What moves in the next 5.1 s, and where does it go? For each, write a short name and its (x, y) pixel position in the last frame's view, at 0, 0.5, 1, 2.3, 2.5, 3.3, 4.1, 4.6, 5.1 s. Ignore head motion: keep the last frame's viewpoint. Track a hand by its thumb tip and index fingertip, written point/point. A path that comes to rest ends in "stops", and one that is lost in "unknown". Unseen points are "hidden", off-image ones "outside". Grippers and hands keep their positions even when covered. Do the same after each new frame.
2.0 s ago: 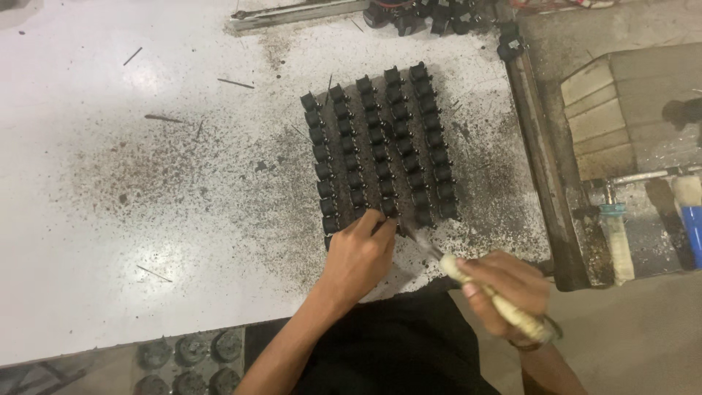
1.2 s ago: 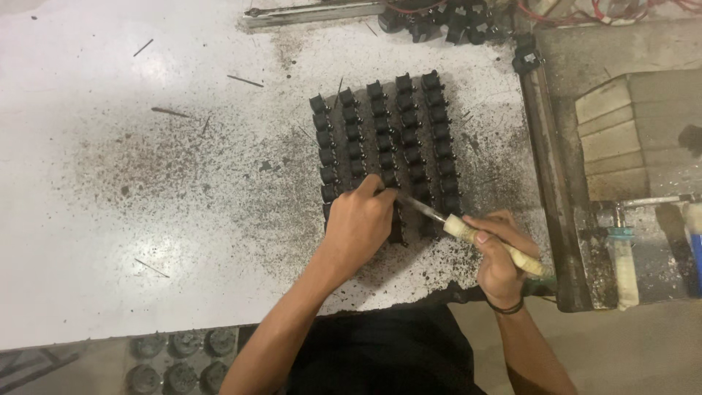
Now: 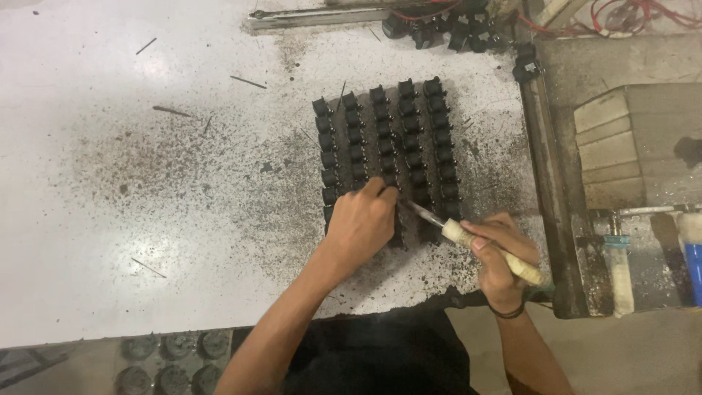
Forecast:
soldering iron with cream handle: (469, 239) (468, 216) (472, 215) (467, 218) (478, 210) (464, 193) (471, 194) (494, 177) (467, 175)
thin solder wire: hidden hidden hidden hidden hidden (300, 310) (311, 303) (310, 292) (311, 286)
left hand: (384, 204)/(388, 199) (372, 173)/(386, 159) (385, 188)/(390, 181) (383, 185)/(388, 180) (387, 180)/(387, 179) (380, 167)/(386, 162) (384, 170)/(390, 168) (386, 161)/(393, 157) (381, 149)/(391, 145)
right hand: (480, 242)/(471, 225) (477, 219)/(469, 203) (482, 217)/(472, 202) (476, 216)/(466, 206) (491, 209)/(481, 197) (471, 193)/(462, 180) (480, 191)/(470, 179) (505, 174)/(496, 162) (477, 175)/(468, 164)

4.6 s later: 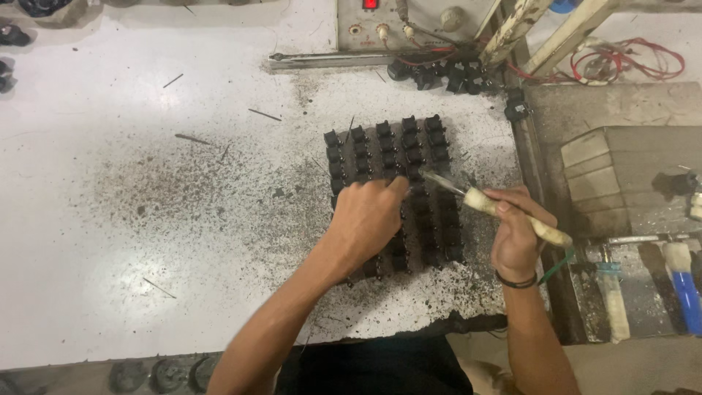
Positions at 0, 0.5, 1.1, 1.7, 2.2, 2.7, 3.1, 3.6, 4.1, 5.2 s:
soldering iron with cream handle: (490, 206) (465, 204) (470, 201) (470, 200) (471, 201) (473, 182) (466, 182) (466, 184) (464, 183) (458, 166)
thin solder wire: (314, 316) (314, 311) (317, 311) (316, 309) (318, 311) (315, 305) (319, 302) (320, 298) (319, 296) (312, 294)
left hand: (390, 190)/(396, 186) (384, 178)/(393, 175) (389, 181)/(387, 183) (388, 177)/(389, 179) (388, 176)/(388, 174) (391, 151)/(401, 133) (383, 162)/(388, 163) (386, 165)/(388, 165) (385, 159)/(390, 160) (378, 146)/(385, 139)
right hand: (500, 204)/(492, 192) (475, 204)/(466, 194) (482, 196)/(471, 190) (480, 199)/(472, 189) (481, 199)/(470, 189) (484, 181)/(473, 170) (475, 180)/(465, 170) (475, 178)/(462, 170) (474, 180)/(464, 170) (465, 163)/(457, 155)

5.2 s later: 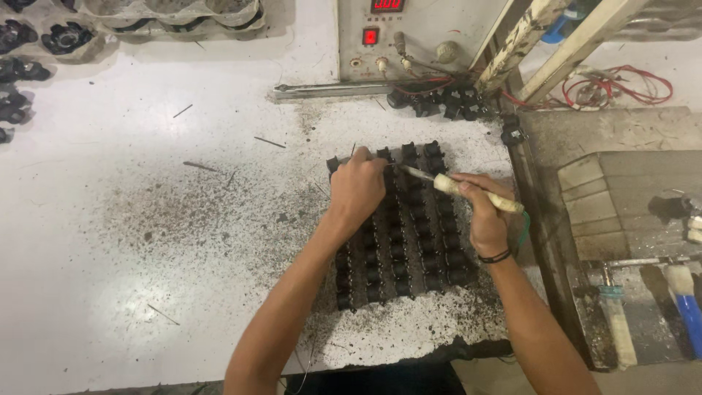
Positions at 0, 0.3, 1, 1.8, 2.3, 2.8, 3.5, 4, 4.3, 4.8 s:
soldering iron with cream handle: (457, 189) (458, 189) (463, 188) (470, 176) (450, 175) (452, 176) (452, 176) (490, 160) (475, 169) (470, 173)
thin solder wire: (315, 318) (316, 322) (315, 317) (309, 306) (313, 305) (312, 309) (314, 307) (312, 299) (325, 259) (325, 276)
left hand: (379, 169)/(386, 162) (383, 171)/(388, 168) (385, 171)/(386, 173) (389, 154)/(395, 155) (375, 159)/(379, 161) (382, 153)/(385, 155) (380, 154)/(384, 156) (390, 145)/(387, 147) (403, 76)/(412, 63) (400, 150)/(403, 149)
right hand: (465, 186)/(456, 178) (465, 186)/(456, 177) (472, 183)/(461, 178) (476, 171)/(466, 168) (456, 173)/(451, 166) (458, 173)/(450, 165) (459, 173)/(453, 167) (501, 159)/(488, 154) (484, 165)/(475, 157) (478, 169)/(467, 163)

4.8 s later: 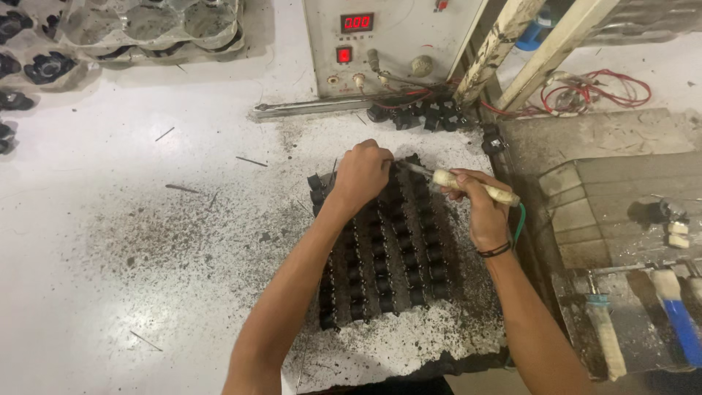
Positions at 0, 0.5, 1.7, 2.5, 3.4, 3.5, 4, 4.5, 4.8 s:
soldering iron with cream handle: (456, 182) (465, 181) (472, 184) (457, 195) (462, 195) (459, 196) (459, 193) (462, 209) (462, 208)
thin solder wire: (316, 291) (331, 284) (323, 259) (329, 272) (330, 285) (331, 285) (327, 289) (328, 299) (328, 299)
left hand: (386, 161)/(390, 161) (391, 164)/(390, 167) (389, 163)/(384, 157) (381, 176)/(383, 173) (383, 178)/(386, 179) (383, 179)/(386, 179) (387, 174)/(386, 172) (387, 193)/(391, 189) (388, 190)/(387, 191)
right hand: (463, 178)/(452, 172) (472, 175)/(460, 172) (481, 180)/(470, 172) (462, 191)/(453, 183) (469, 188)/(457, 184) (467, 190)/(456, 184) (464, 189)/(456, 181) (470, 206)/(461, 197) (471, 203)/(460, 196)

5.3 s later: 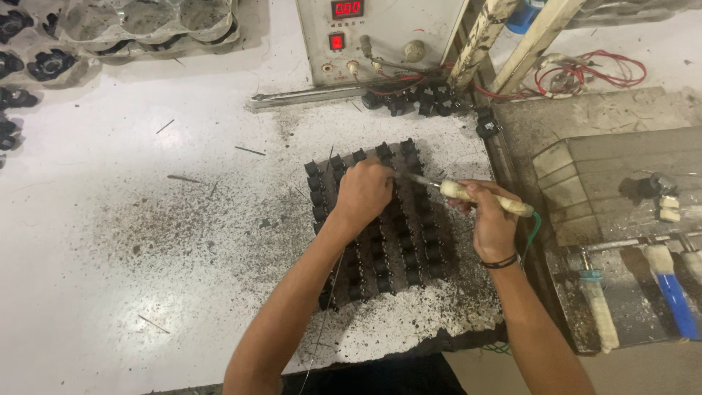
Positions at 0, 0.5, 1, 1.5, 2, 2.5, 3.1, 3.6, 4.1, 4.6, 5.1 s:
soldering iron with cream handle: (465, 193) (459, 196) (465, 210) (463, 207) (467, 209) (471, 210) (467, 228) (472, 225) (472, 226) (497, 225) (480, 243)
thin solder wire: (332, 285) (331, 285) (334, 299) (331, 301) (335, 300) (332, 301) (329, 325) (329, 332) (330, 330) (327, 328) hidden
left hand: (386, 180)/(389, 179) (387, 176)/(388, 177) (386, 196)/(391, 192) (387, 192)/(387, 197) (389, 195)/(392, 195) (390, 189)/(386, 189) (390, 213)/(394, 207) (391, 209)/(391, 213) (391, 211)/(398, 207) (391, 204)/(387, 198) (397, 227)/(401, 219)
right hand: (476, 188)/(465, 184) (467, 192)/(456, 185) (472, 208)/(462, 199) (473, 202)/(462, 198) (476, 205)/(466, 198) (480, 205)/(469, 196) (476, 225)/(466, 216) (481, 220)/(469, 214) (482, 222)/(471, 214) (509, 223)/(497, 214) (489, 238)/(476, 229)

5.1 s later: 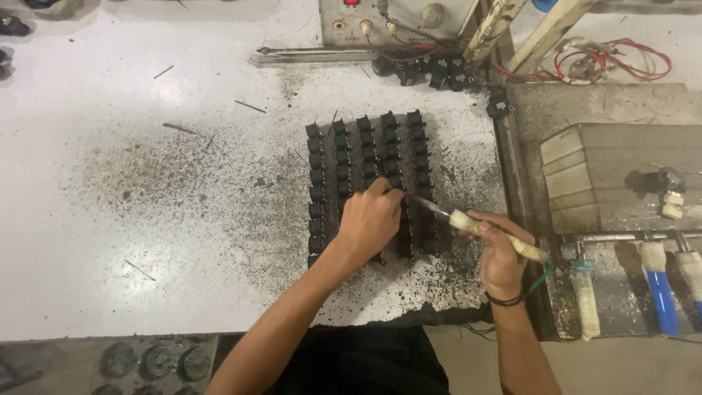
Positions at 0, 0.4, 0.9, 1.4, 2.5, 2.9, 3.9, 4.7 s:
soldering iron with cream handle: (476, 227) (472, 223) (476, 227) (501, 223) (486, 248) (484, 253) (490, 275) (491, 278)
left hand: (394, 204)/(399, 196) (396, 205)/(398, 203) (393, 201)/(402, 197) (393, 196)/(390, 192) (398, 226)/(406, 217) (399, 222)/(405, 214) (400, 243)/(408, 232) (400, 242)/(406, 235)
right hand: (485, 224)/(473, 213) (485, 220)/(471, 212) (486, 224)/(473, 214) (515, 223)/(505, 214) (500, 245)/(486, 238) (497, 252)/(485, 241) (504, 276)/(489, 263) (506, 281)/(498, 268)

